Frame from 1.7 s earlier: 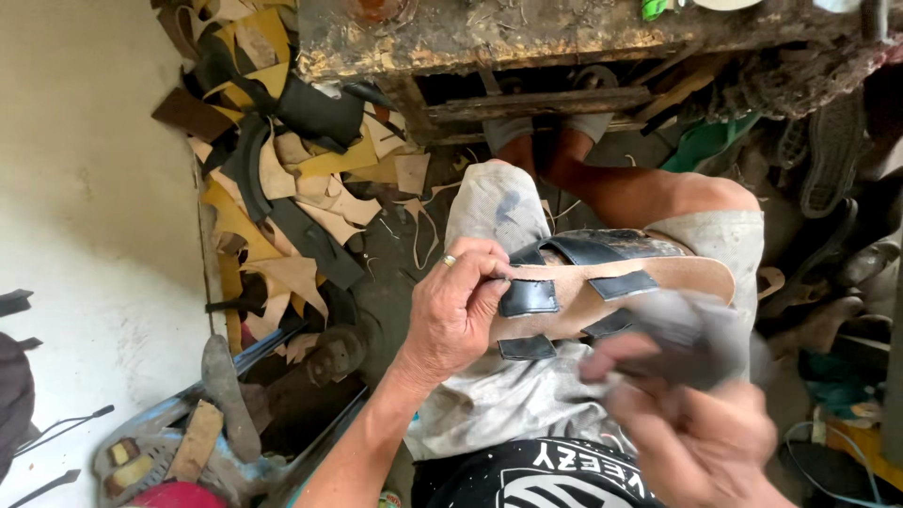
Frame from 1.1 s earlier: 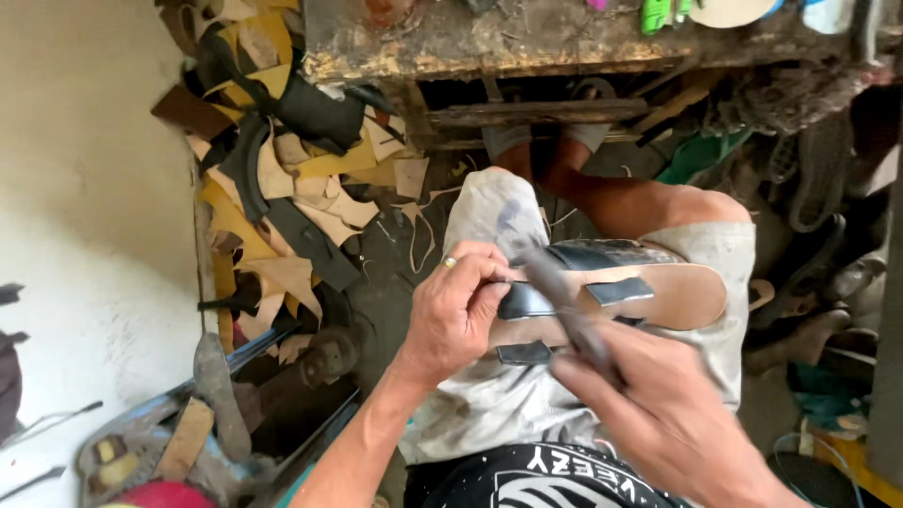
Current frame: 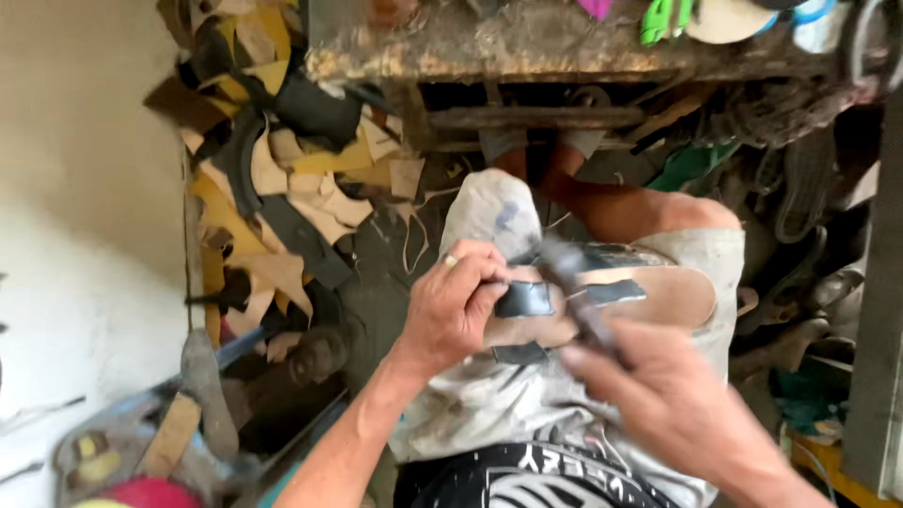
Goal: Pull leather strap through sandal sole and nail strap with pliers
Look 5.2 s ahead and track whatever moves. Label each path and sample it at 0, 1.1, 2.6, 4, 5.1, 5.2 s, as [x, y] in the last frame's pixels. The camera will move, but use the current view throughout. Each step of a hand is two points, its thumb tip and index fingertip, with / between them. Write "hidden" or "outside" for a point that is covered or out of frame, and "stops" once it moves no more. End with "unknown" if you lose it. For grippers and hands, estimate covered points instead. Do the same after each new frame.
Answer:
black-strapped sandal with tan sole on a shoe last: [581, 294] [576, 292] [563, 291] [563, 298] [591, 283] [592, 283]
metal cobbler's lasting pliers: [586, 308] [641, 280] [731, 313] [688, 276] [632, 359] [628, 353]
left hand: [497, 276]/[504, 267] [504, 292]/[505, 272] [493, 297]/[466, 244] [496, 307]/[461, 233] [514, 312]/[515, 275] [523, 317]/[514, 273]
right hand: [565, 344]/[610, 379] [622, 340]/[634, 382] [645, 391]/[651, 420] [660, 350]/[666, 380] [622, 399]/[598, 389] [621, 391]/[596, 377]

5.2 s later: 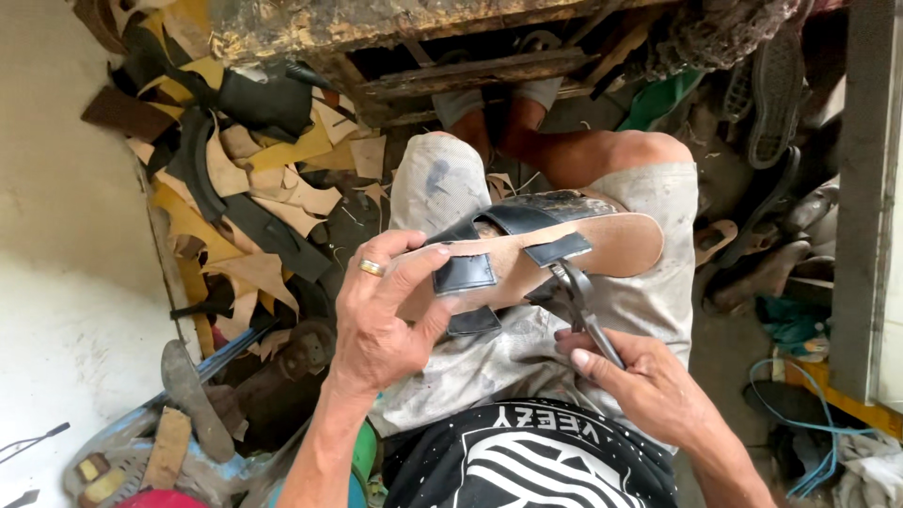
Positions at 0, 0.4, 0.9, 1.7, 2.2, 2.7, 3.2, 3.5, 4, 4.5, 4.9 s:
black-strapped sandal with tan sole on a shoe last: [522, 251] [530, 250] [541, 247] [539, 246] [534, 231] [544, 230] [551, 241] [554, 235] [561, 229] [556, 232] [525, 269]
metal cobbler's lasting pliers: [586, 316] [586, 315] [590, 313] [588, 339] [575, 339] [570, 332] [564, 321] [565, 314] [571, 314] [572, 321] [569, 324]
left hand: [457, 295]/[442, 252] [519, 271]/[476, 202] [528, 264]/[488, 218] [523, 260]/[482, 228] [518, 266]/[474, 229] [508, 263]/[482, 243] [522, 252]/[510, 223] [517, 235]/[508, 223] [511, 224]/[502, 213] [511, 230]/[498, 216] outside
right hand: [580, 355]/[559, 343] [580, 356]/[560, 345] [586, 354]/[609, 383] [584, 380]/[613, 408] [564, 370]/[589, 399] [558, 360]/[584, 385] [555, 348]/[586, 370] [558, 340]/[587, 366] [566, 341]/[597, 364] [569, 350]/[599, 370] [564, 351]/[596, 369]

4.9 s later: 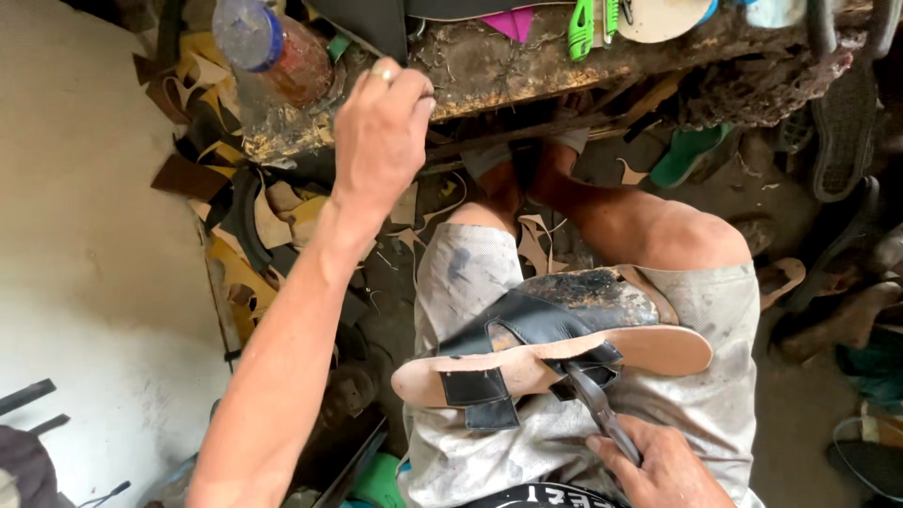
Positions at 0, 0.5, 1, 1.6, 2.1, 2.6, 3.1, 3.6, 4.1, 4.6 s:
black-strapped sandal with tan sole on a shoe last: [550, 346] [551, 343] [548, 347] [566, 349] [567, 349] [568, 349] [574, 371] [568, 367] stops
metal cobbler's lasting pliers: [598, 409] [599, 407] [597, 406] [596, 410] [596, 409] [599, 413] [695, 460] [584, 402] [686, 424] [771, 472]
left hand: [428, 98]/[423, 102] [414, 73]/[432, 73] [447, 228]/[467, 224] [527, 381]/[548, 375] [555, 369]/[565, 375] [550, 363]/[569, 376] [549, 371]/[561, 370] [556, 376]/[552, 356] [550, 365]/[552, 349] [541, 365]/[546, 343]
right hand: [594, 440]/[629, 464] [593, 440]/[629, 460] [593, 441]/[632, 470] [589, 446]/[629, 476] [591, 447]/[629, 473] [589, 450]/[626, 480] [645, 504]/[629, 502] [573, 450]/[614, 490] [625, 467]/[636, 495] [664, 492]/[640, 506]

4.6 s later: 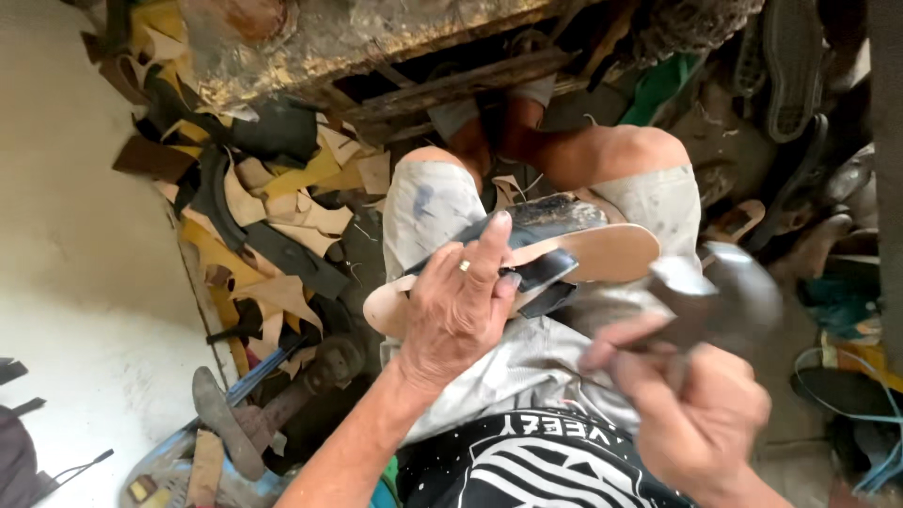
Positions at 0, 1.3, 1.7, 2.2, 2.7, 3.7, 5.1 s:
black-strapped sandal with tan sole on a shoe last: [519, 257] [519, 259] [526, 259] [533, 257] [522, 260] [524, 255] [522, 286]
metal cobbler's lasting pliers: [705, 317] [552, 304] [636, 324] [610, 315] [591, 326] [620, 303] [630, 319]
left hand: [501, 266]/[497, 226] [498, 276]/[499, 227] [514, 288]/[525, 224] [525, 291]/[531, 234] [555, 275]/[531, 233] [554, 269]/[511, 233] outside
right hand: [614, 352]/[594, 372] [549, 342]/[572, 373] [626, 367]/[656, 404] [602, 351]/[632, 382] [584, 370]/[629, 401] [628, 332]/[664, 349] [634, 346]/[652, 351]

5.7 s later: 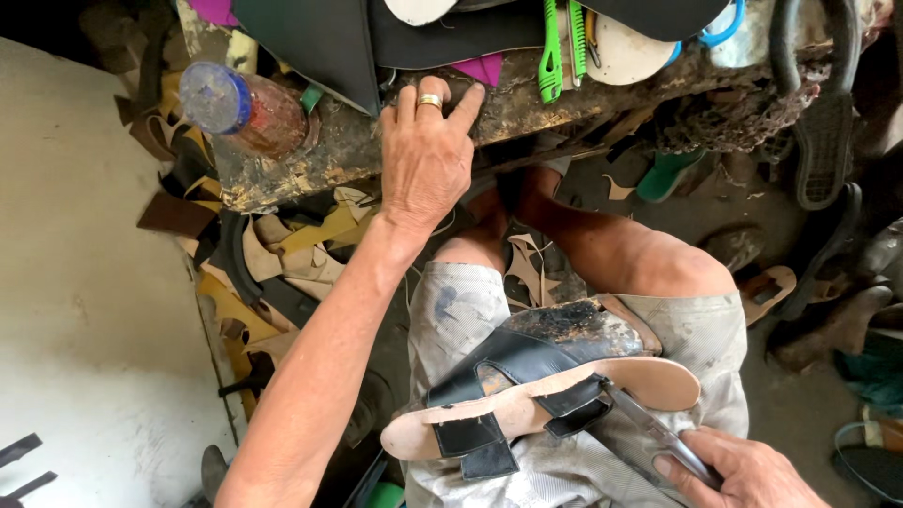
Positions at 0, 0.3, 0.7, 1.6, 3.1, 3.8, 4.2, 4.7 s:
left hand: [454, 121]/[477, 82] [434, 121]/[449, 99] [438, 103]/[441, 89] [474, 118]/[462, 121] [341, 267]/[347, 266] [411, 186]/[416, 192] [444, 106]/[446, 111] [377, 124]/[375, 118]

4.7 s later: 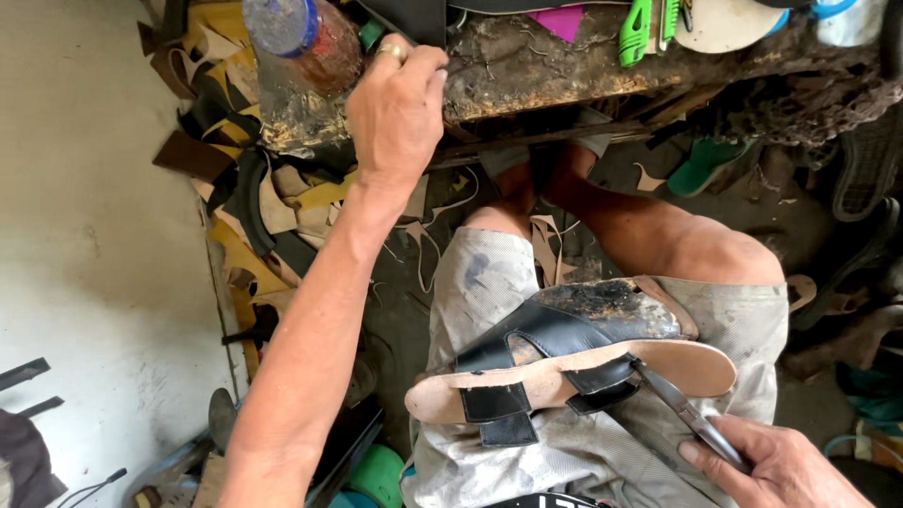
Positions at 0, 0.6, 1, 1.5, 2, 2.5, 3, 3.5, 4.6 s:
black-strapped sandal with tan sole on a shoe last: [569, 358] [570, 360] [567, 358] [568, 363] [568, 364] [569, 364] [569, 361] [568, 364] [596, 395]
metal cobbler's lasting pliers: [687, 412] [689, 416] [684, 415] [686, 419] [684, 417] [685, 419] [685, 415] [685, 414] [697, 430]
left hand: [443, 68]/[443, 61] [449, 61]/[449, 68] [402, 70]/[399, 83] [414, 83]/[414, 80] [427, 79]/[429, 76] [423, 76]/[436, 83] [362, 113]/[369, 94] [361, 320]/[377, 310] [562, 404]/[568, 399]
right hand: [687, 455]/[701, 472] [686, 453]/[707, 477] [685, 454]/[703, 469] [684, 458]/[708, 473] [686, 459]/[716, 472] [686, 458]/[712, 472] [687, 457]/[700, 468] [687, 458]/[713, 494] [689, 476]/outside

